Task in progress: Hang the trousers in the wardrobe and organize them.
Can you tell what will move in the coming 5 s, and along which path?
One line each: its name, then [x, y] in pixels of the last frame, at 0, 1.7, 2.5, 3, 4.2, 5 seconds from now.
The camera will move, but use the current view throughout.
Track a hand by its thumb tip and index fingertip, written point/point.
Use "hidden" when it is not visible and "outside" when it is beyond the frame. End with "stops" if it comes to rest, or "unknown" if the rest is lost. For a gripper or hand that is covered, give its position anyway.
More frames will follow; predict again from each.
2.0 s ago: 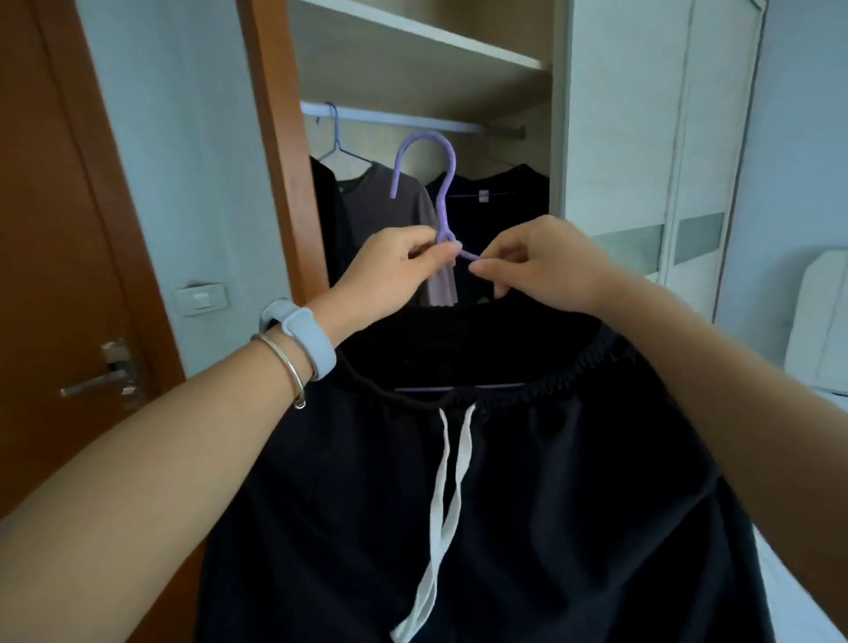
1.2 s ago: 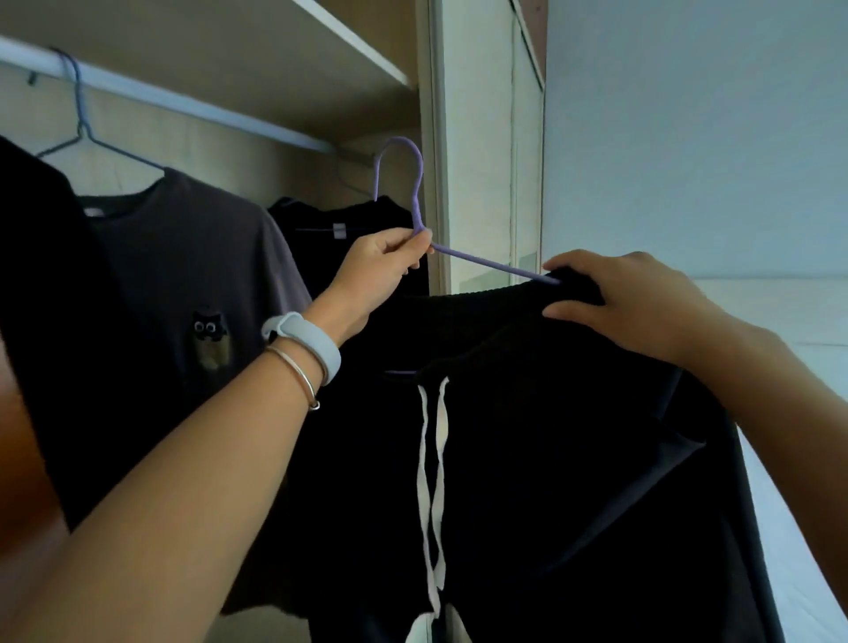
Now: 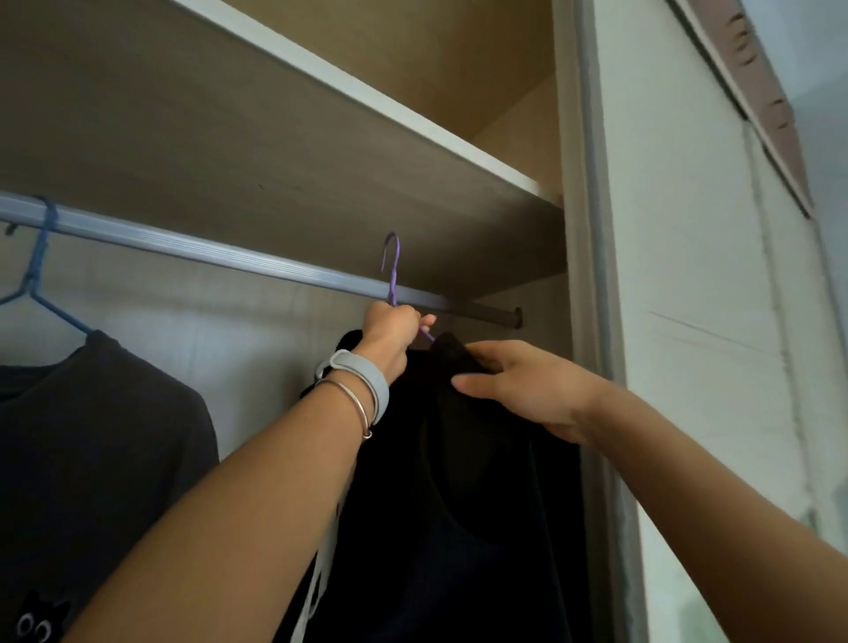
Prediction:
black drawstring trousers on purple hanger: [444, 504] [395, 591] [396, 579] [354, 549] [354, 549] [371, 511]
grey T-shirt on blue hanger: [86, 471] [86, 471] [86, 471] [86, 471] outside outside
left hand: [411, 322]/[411, 314] [402, 565]/[372, 514] outside outside/[4, 489] outside outside
right hand: [454, 382]/[440, 376] outside unknown

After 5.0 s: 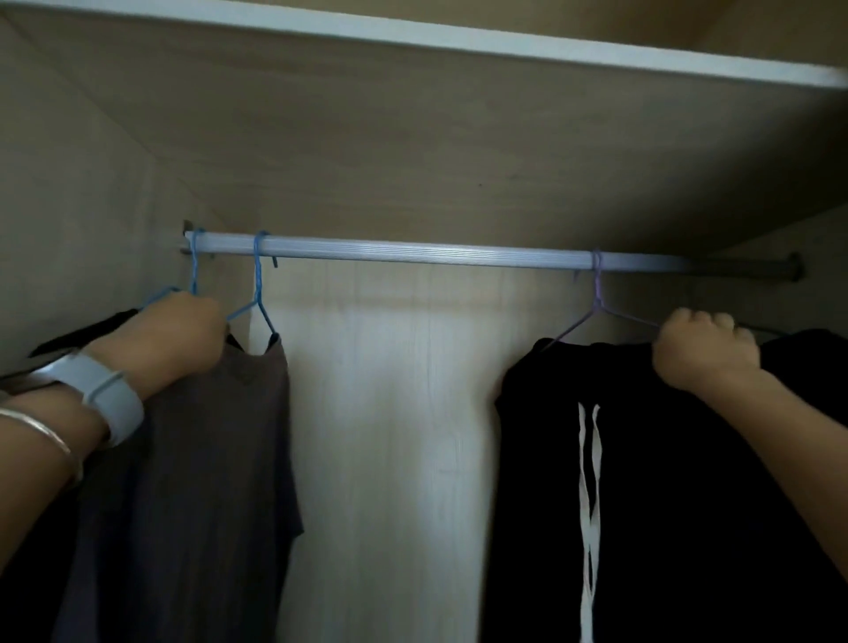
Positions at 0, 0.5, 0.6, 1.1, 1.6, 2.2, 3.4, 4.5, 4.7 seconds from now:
black drawstring trousers on purple hanger: [636, 491] [626, 484] [597, 485] [340, 493] [259, 491] [384, 503] [307, 501] [297, 516] [307, 518]
grey T-shirt on blue hanger: [199, 491] [207, 499] [207, 505] [164, 493] [171, 377] stops
black printed garment on purple hanger: [815, 365] [815, 365] [815, 365] [815, 365] [815, 365] [751, 507] [513, 475] [432, 503] [451, 510]
left hand: [212, 329]/[203, 338] [209, 331]/[195, 338] [207, 328]/[196, 336] [211, 321]/[210, 330] [316, 331]/[303, 350] [436, 349]/[420, 341] [301, 339]/[284, 332] [296, 360]/[288, 359] [289, 360]/[287, 363]
right hand: [664, 336]/[685, 320] [589, 338]/[600, 355] [553, 334]/[562, 349] [339, 330]/[338, 334] [321, 310]/[309, 327] [697, 368]/[700, 352] [479, 328]/[475, 334] [441, 348]/[435, 355] [434, 343]/[434, 351]

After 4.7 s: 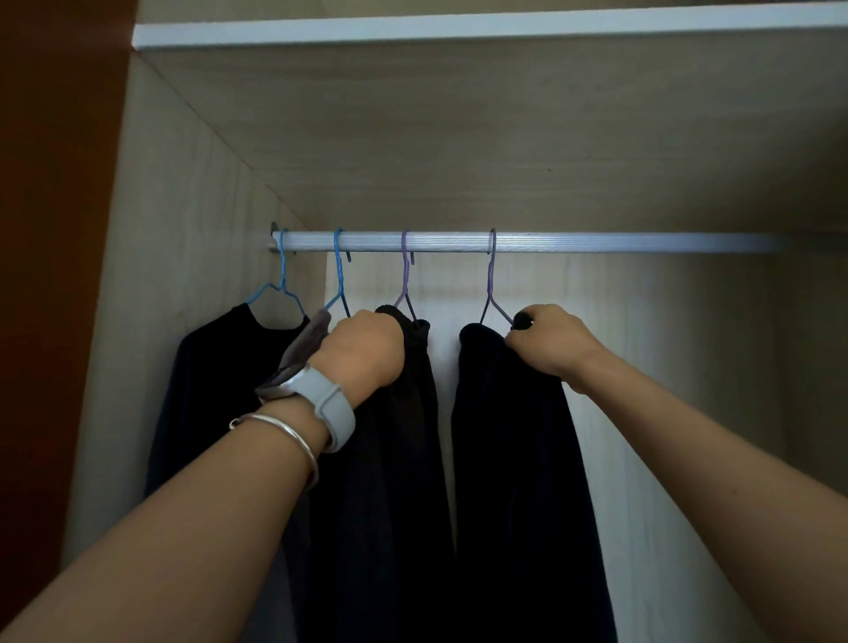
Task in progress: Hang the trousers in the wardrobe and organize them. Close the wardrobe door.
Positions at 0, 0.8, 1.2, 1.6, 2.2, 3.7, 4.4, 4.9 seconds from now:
black drawstring trousers on purple hanger: [391, 491] [383, 501] [411, 512] [378, 600] [396, 583] outside stops
black printed garment on purple hanger: [530, 491] [474, 480] [512, 484] [489, 572] [507, 568] outside stops
left hand: [371, 346]/[368, 349] [380, 341]/[379, 332] [403, 498]/[376, 406] outside outside unknown
right hand: [507, 331]/[506, 338] [465, 341]/[460, 346] [456, 505]/[469, 435] outside outside unknown

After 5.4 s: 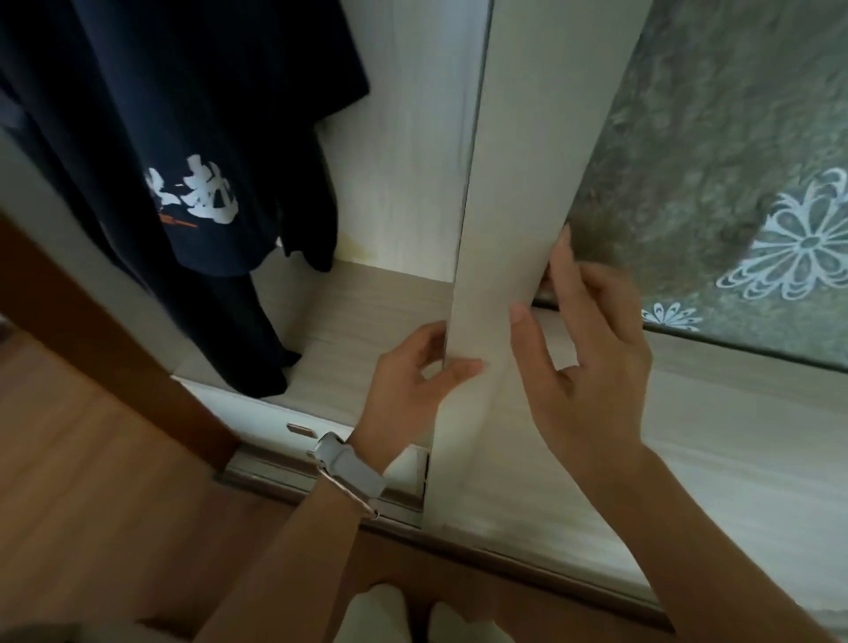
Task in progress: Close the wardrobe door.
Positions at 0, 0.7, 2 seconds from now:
sliding wardrobe door with glass panel: [649, 305] [393, 188] [39, 88]
left hand: [477, 364]/[472, 327] [258, 280]/[232, 237] outside
right hand: [526, 296]/[565, 234] [232, 235]/[236, 163] outside

